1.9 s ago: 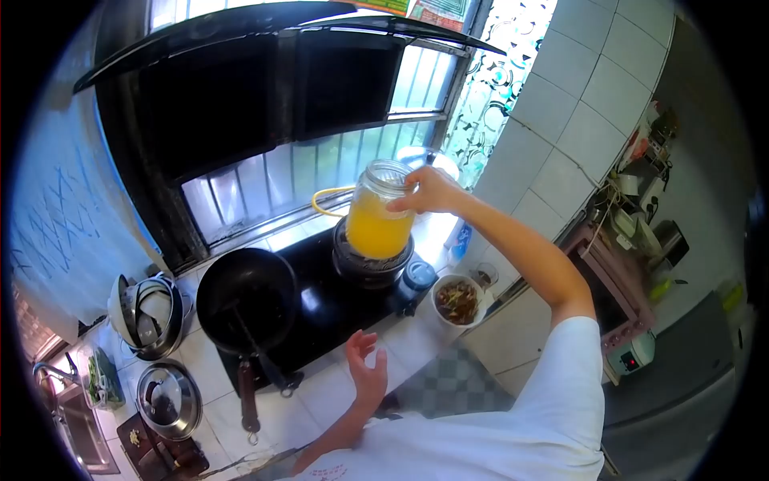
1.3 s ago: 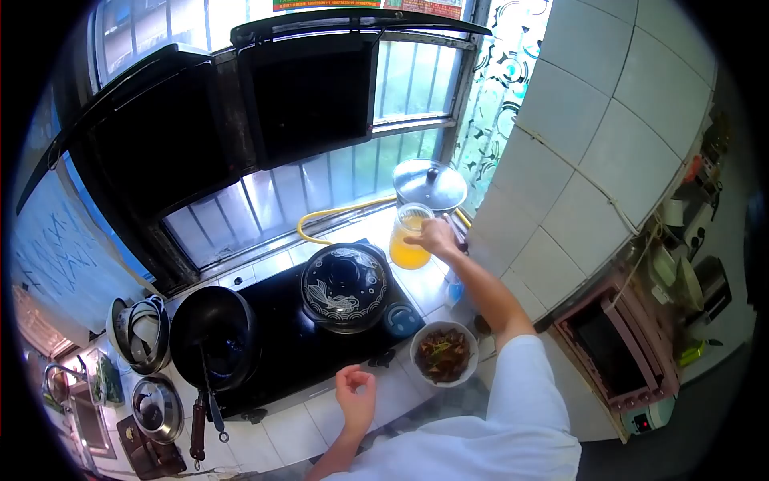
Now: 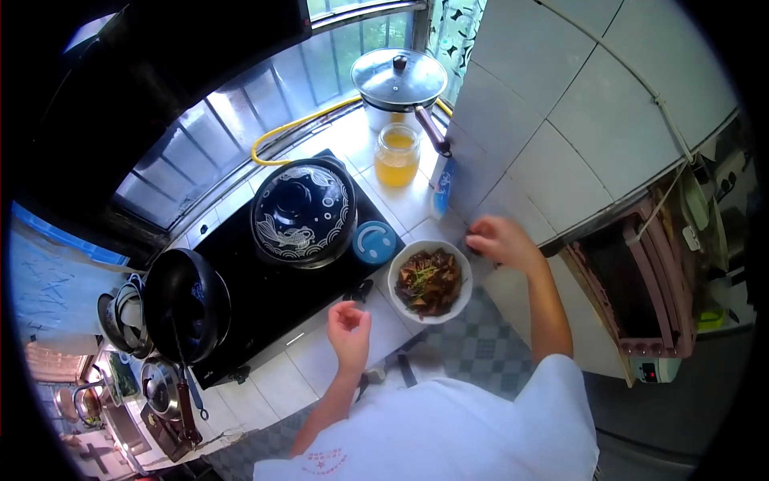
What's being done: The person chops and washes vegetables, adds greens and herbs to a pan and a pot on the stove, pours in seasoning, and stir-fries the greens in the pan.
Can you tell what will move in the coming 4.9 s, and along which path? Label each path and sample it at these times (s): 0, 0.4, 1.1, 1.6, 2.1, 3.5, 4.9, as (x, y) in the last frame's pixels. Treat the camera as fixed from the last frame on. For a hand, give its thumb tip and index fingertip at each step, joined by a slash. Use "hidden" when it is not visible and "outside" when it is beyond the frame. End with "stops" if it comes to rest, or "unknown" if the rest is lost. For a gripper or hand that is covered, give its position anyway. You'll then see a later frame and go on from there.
blue smiley jar lid: (375, 242) (365, 242) (387, 132) (386, 133) (397, 135) stops
pair of black chopsticks: hidden hidden hidden hidden hidden (149, 430) (103, 367)
left hand: (367, 314)/(353, 304) (374, 320)/(362, 311) (353, 341)/(336, 331) (336, 356)/(318, 348) (308, 398)/(290, 389) (176, 454)/(173, 453) (108, 382)/(111, 382)
right hand: (471, 245)/(477, 235) (364, 268)/(373, 212) (382, 152)/(400, 109) (380, 152)/(399, 109) (425, 271)/(415, 284) (179, 456)/(178, 452) (164, 445)/(163, 443)

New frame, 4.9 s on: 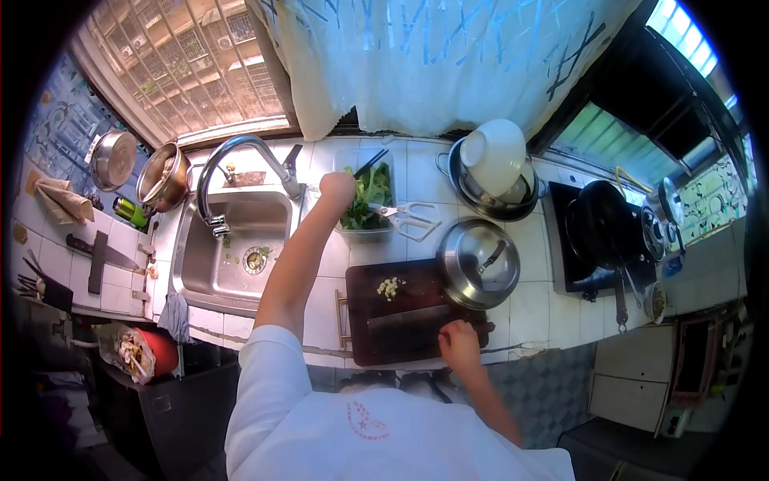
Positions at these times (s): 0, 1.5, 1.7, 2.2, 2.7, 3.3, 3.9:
pair of black chopsticks: (367, 166) (353, 190) (353, 202) stops
small bunch of green herbs: hidden hidden (354, 181) (474, 325) (608, 399) (645, 340) (645, 312)
left hand: (344, 188)/(344, 191) (355, 203)/(357, 191) (355, 195)/(350, 185) (466, 331)/(480, 315) (608, 398)/(614, 392) (645, 339)/(648, 334) (646, 316)/(646, 307)
right hand: (442, 337)/(444, 333) (444, 349)/(447, 345) (456, 350)/(457, 347) (495, 384)/(497, 382) (598, 405)/(599, 406) (658, 329)/(660, 324) (663, 235)/(665, 223)

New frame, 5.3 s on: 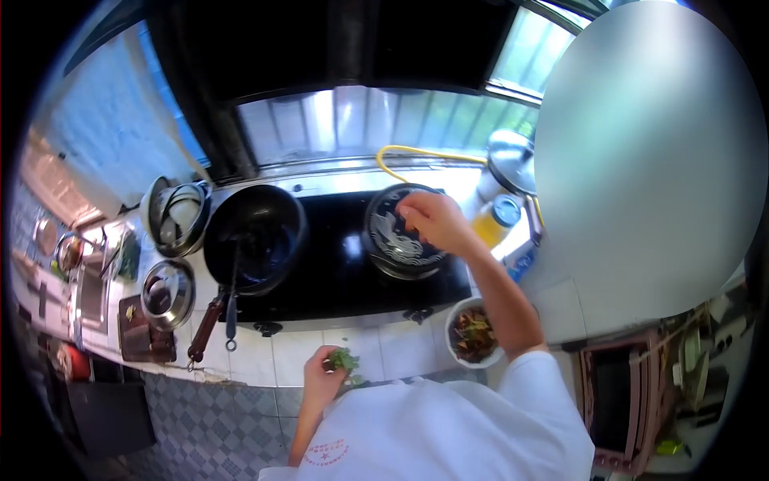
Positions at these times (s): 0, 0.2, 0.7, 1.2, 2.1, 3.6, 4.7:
small bunch of green herbs: (344, 363) (354, 361) (433, 362) (352, 434) (171, 474) (85, 356) (97, 341)
chopped garlic: (130, 313) (130, 313) (130, 313) (130, 313) (130, 313) (137, 293) (133, 235)
left hand: (347, 366)/(343, 353) (355, 366)/(355, 352) (437, 364)/(436, 354) (353, 434)/(348, 422) (172, 474)/(167, 469) (85, 357)/(85, 351) (97, 344)/(97, 335)
right hand: (402, 215)/(402, 209) (471, 264)/(471, 266) (648, 379)/(637, 370) (589, 388)/(565, 387) (136, 372)/(135, 366) (132, 294)/(135, 291) (129, 244)/(134, 251)

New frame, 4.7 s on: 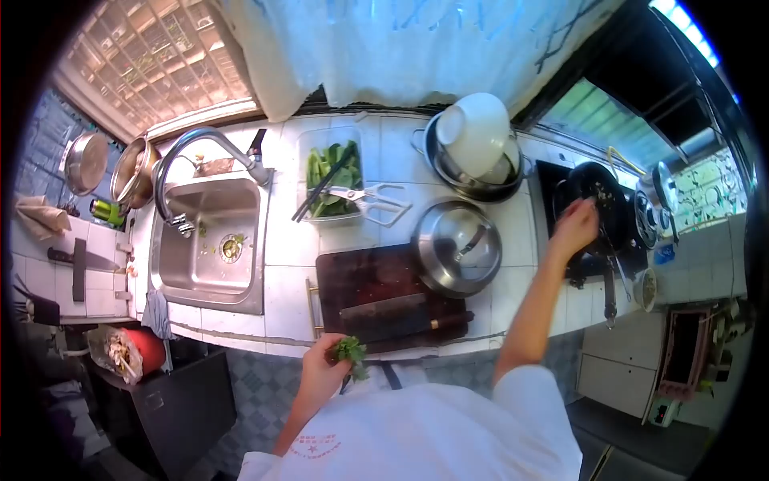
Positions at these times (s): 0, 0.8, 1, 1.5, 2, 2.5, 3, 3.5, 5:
small bunch of green herbs: (351, 354) (229, 346) (226, 345) (218, 348) (187, 341) (147, 323) (137, 325) (143, 328) (243, 338)
faucet lever: (256, 143) (256, 143) (256, 143) (256, 143) (284, 125) (262, 139) stops
left hand: (350, 360)/(350, 343) (229, 348)/(228, 334) (225, 348)/(225, 334) (218, 349)/(216, 336) (189, 341)/(185, 329) (148, 324)/(147, 314) (138, 326)/(136, 317) (145, 328)/(142, 319) (245, 341)/(241, 330)
right hand: (587, 200)/(570, 205) (365, 235)/(371, 232) (365, 238)/(371, 233) (373, 239)/(370, 239) (274, 115)/(273, 118) (222, 232)/(218, 236) (198, 218)/(198, 232) (280, 134)/(286, 134) (601, 200)/(618, 195)

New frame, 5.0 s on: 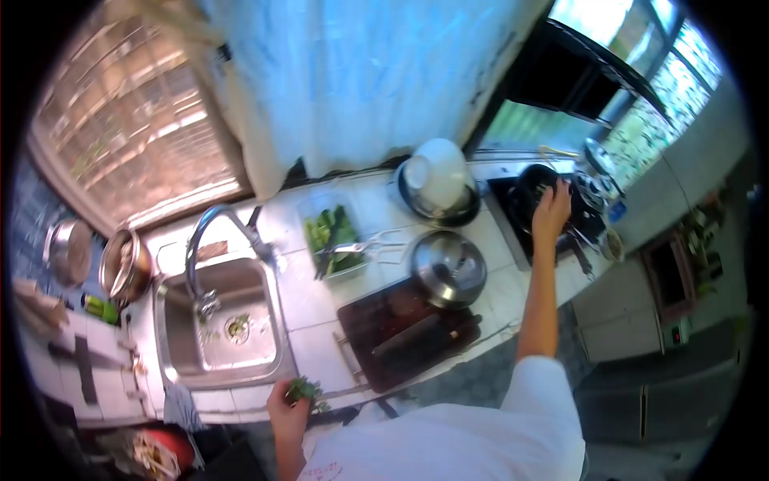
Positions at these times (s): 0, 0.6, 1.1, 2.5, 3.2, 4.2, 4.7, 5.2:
pair of black chopsticks: (330, 243) (326, 245) hidden (372, 315) hidden hidden hidden hidden
small bunch of green herbs: (305, 392) (232, 414) (202, 420) (256, 400) (237, 412) (152, 448) (150, 436) (182, 415)
white-handled kitchen scissors: (370, 247) (370, 247) (370, 247) (370, 247) (384, 265) hidden hidden hidden
left hand: (308, 394)/(301, 385) (236, 415)/(229, 404) (206, 422)/(197, 413) (257, 402)/(253, 390) (240, 414)/(233, 402) (153, 447)/(146, 439) (153, 436)/(145, 430) (184, 415)/(177, 411)
right hand: (547, 189)/(558, 180) (304, 255)/(311, 260) (214, 368)/(216, 366) (371, 346)/(384, 337) (394, 283)/(407, 276) unknown

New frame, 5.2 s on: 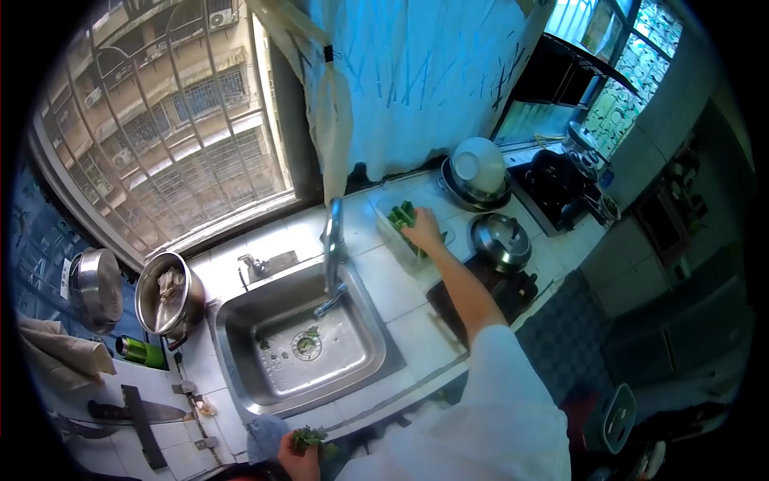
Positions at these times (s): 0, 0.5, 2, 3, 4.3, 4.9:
small bunch of green herbs: (309, 439) (419, 385) (420, 384) (524, 314) (373, 429) (371, 446)
bunch of leafy greens: (407, 222) (407, 232) (459, 195) (589, 167) (552, 172) (552, 172)
small leafy stalk: hidden hidden (374, 265) (374, 265) (327, 204) (298, 328)
left hand: (311, 438)/(302, 436) (423, 384)/(414, 382) (424, 379)/(414, 373) (526, 317)/(519, 310) (378, 431)/(365, 427) (374, 442)/(361, 441)
right hand: (406, 227)/(415, 210) (397, 243)/(405, 219) (459, 197)/(477, 175) (573, 162)/(573, 158) (328, 204)/(327, 207) (291, 317)/(291, 320)

